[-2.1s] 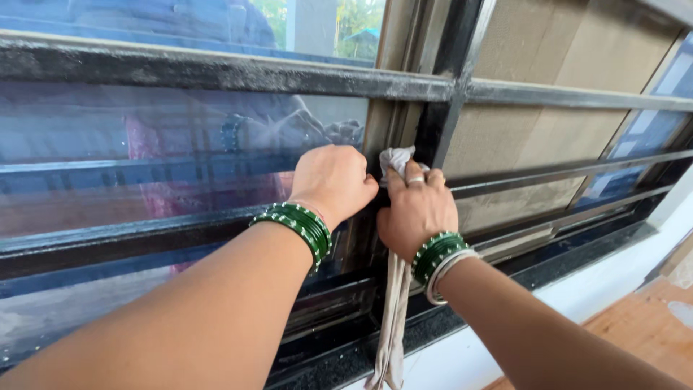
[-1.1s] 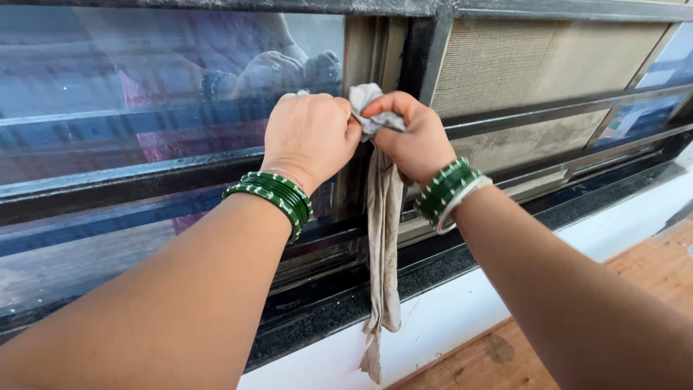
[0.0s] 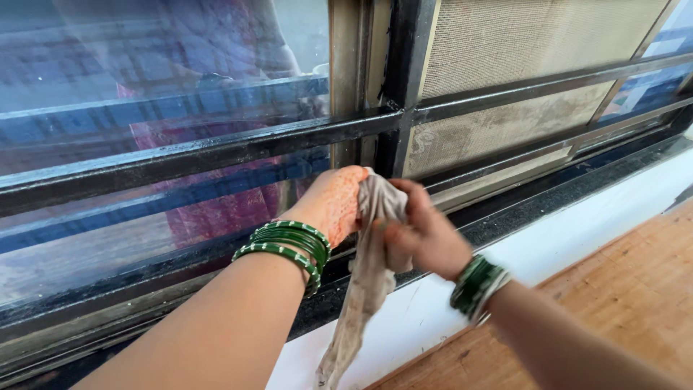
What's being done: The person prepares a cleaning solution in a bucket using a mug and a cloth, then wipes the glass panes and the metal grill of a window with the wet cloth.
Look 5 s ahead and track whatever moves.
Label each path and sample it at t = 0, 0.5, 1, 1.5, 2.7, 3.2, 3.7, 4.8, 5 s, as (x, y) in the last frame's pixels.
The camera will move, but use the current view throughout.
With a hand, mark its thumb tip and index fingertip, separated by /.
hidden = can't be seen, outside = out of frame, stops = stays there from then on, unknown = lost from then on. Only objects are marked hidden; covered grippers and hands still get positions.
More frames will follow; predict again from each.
beige cleaning cloth: (371, 255) (361, 234) (363, 286) (364, 263) (380, 237) (378, 234) (406, 241) (401, 225) (408, 223)
left hand: (367, 168)/(378, 179) (348, 216)/(341, 201) (331, 253)/(317, 203) (333, 251)/(317, 203) (335, 253)/(317, 202) (335, 253)/(316, 202) (332, 259)/(318, 201) (380, 245)/(350, 199) (382, 245)/(351, 199)
right hand: (385, 226)/(390, 183) (377, 189)/(373, 156) (331, 221)/(357, 184) (341, 195)/(370, 150) (395, 173)/(375, 146) (408, 194)/(395, 163) (428, 192)/(421, 149) (415, 163)/(411, 147) (411, 152)/(403, 143)

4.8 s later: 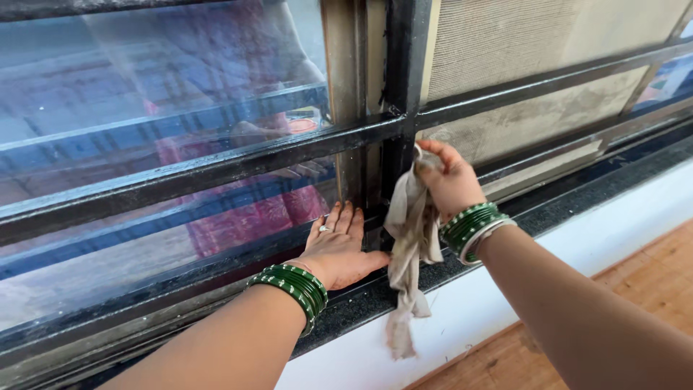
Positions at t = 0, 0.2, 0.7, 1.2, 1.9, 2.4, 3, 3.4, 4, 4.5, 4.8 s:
beige cleaning cloth: (409, 233) (416, 230) (414, 257) (401, 264) (368, 280) (363, 277) (348, 325) (350, 323) (357, 316) (356, 336) (352, 279)
left hand: (386, 256)/(355, 208) (388, 256)/(356, 208) (383, 250)/(355, 207) (375, 255)/(354, 212) (305, 222)/(311, 212) (336, 227)/(340, 221) (301, 305)/(315, 277) (307, 299)/(314, 260) (314, 302)/(313, 256) (287, 326)/(284, 273) (257, 340)/(253, 288)
right hand: (421, 168)/(417, 151) (416, 157)/(408, 147) (416, 184)/(406, 173) (411, 224)/(418, 210) (339, 198)/(343, 194) (370, 255)/(380, 242) (344, 232)/(342, 212) (326, 247)/(329, 212) (334, 235)/(338, 203) (321, 268)/(335, 228) (322, 276)/(321, 235)

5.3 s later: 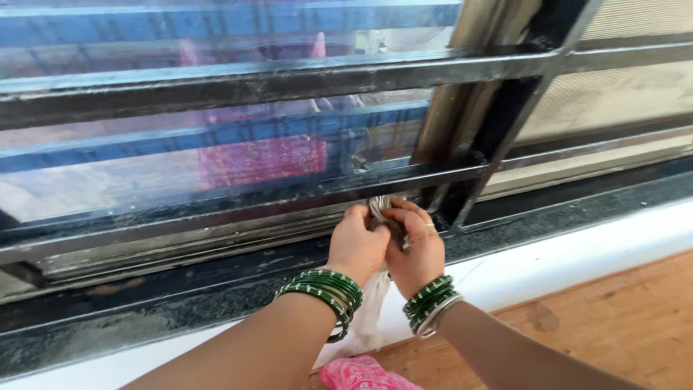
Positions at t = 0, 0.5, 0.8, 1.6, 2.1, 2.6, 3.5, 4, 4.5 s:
beige cleaning cloth: (377, 276) (437, 205) (435, 231) (428, 211) (458, 228) (436, 258) (334, 254) (437, 244) (247, 299)
left hand: (380, 227)/(371, 217) (433, 173)/(446, 152) (381, 188)/(379, 143) (385, 189)/(369, 144) (377, 187)/(371, 147) (249, 204)/(240, 166) (225, 220)/(214, 170) (139, 266)/(133, 190) outside
right hand: (386, 230)/(387, 212) (472, 125)/(483, 95) (425, 124)/(441, 78) (422, 148)/(423, 141) (474, 161)/(464, 114) (399, 182)/(380, 157) (356, 209)/(334, 164) (417, 183)/(417, 157) (184, 226)/(192, 192)

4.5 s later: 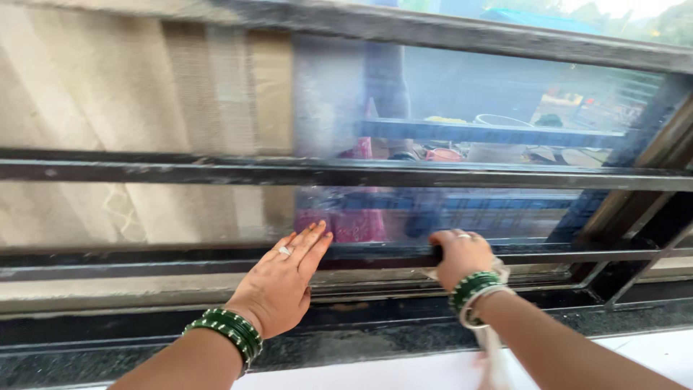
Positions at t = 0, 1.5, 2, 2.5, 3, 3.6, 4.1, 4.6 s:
beige cleaning cloth: (487, 330) (423, 323) (269, 303) (325, 288) (329, 280) (328, 312) (333, 292) (390, 358)
left hand: (307, 286)/(325, 232) (274, 287)/(272, 243) (251, 268)/(263, 229) (243, 270)/(258, 240) (279, 268)/(284, 244) (287, 267)/(275, 247) (290, 265)/(275, 253) (275, 299)/(280, 250)
right hand: (428, 266)/(434, 242) (426, 265)/(433, 246) (282, 272)/(273, 257) (347, 220)/(360, 215) (357, 211)/(366, 211) (323, 227)/(350, 208) (343, 231)/(335, 228) (457, 297)/(481, 297)

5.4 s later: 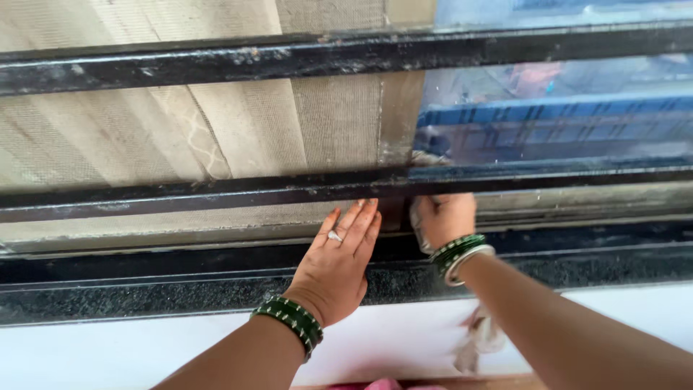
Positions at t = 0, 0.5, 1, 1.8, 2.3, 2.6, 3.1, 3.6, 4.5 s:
beige cleaning cloth: (472, 314) (490, 282) (450, 273) (398, 253) (400, 265) (413, 266) (428, 261) (455, 236) (408, 216)
left hand: (365, 275)/(374, 214) (369, 272)/(375, 221) (381, 271)/(386, 221) (377, 260)/(370, 221) (377, 197)/(375, 209) (389, 211)/(376, 225) (389, 191)/(421, 213) (372, 181)/(367, 165) (349, 189)/(335, 161)
right hand: (424, 186)/(421, 171) (506, 213)/(559, 201) (474, 252)/(454, 223) (423, 264)/(410, 238) (424, 280)/(420, 267) (451, 231)/(445, 223) (438, 265)/(426, 262) (431, 136)/(434, 98) (400, 131)/(387, 92)

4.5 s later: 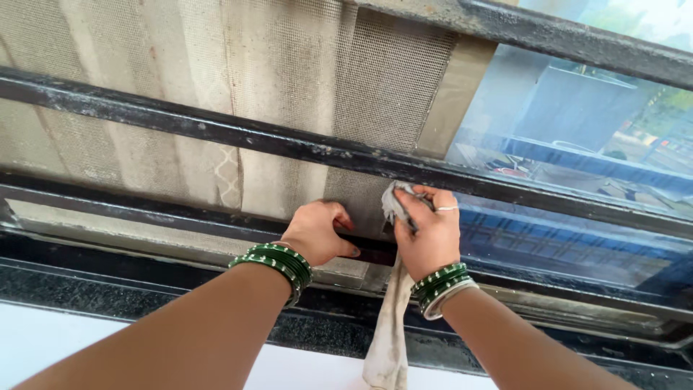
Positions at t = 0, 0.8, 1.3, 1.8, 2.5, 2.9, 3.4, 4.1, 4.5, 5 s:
beige cleaning cloth: (397, 287) (429, 321) (392, 326) (354, 326) (324, 359) (330, 337) (370, 355) (336, 350) (313, 336) (412, 339)
left hand: (353, 253)/(346, 228) (353, 252)/(340, 233) (340, 256)/(346, 234) (300, 264)/(320, 224) (290, 268)/(320, 225) (286, 268)/(321, 223) (273, 279)/(311, 228) (279, 289)/(312, 227) (264, 281)/(314, 230) (255, 278)/(310, 231)
right hand: (404, 221)/(400, 192) (451, 270)/(443, 251) (399, 318)/(400, 301) (396, 260)/(402, 261) (351, 293)/(385, 263) (356, 266)/(383, 258) (395, 312)/(400, 304) (377, 275)/(402, 255) (336, 291)/(335, 264) (390, 229)/(396, 230)

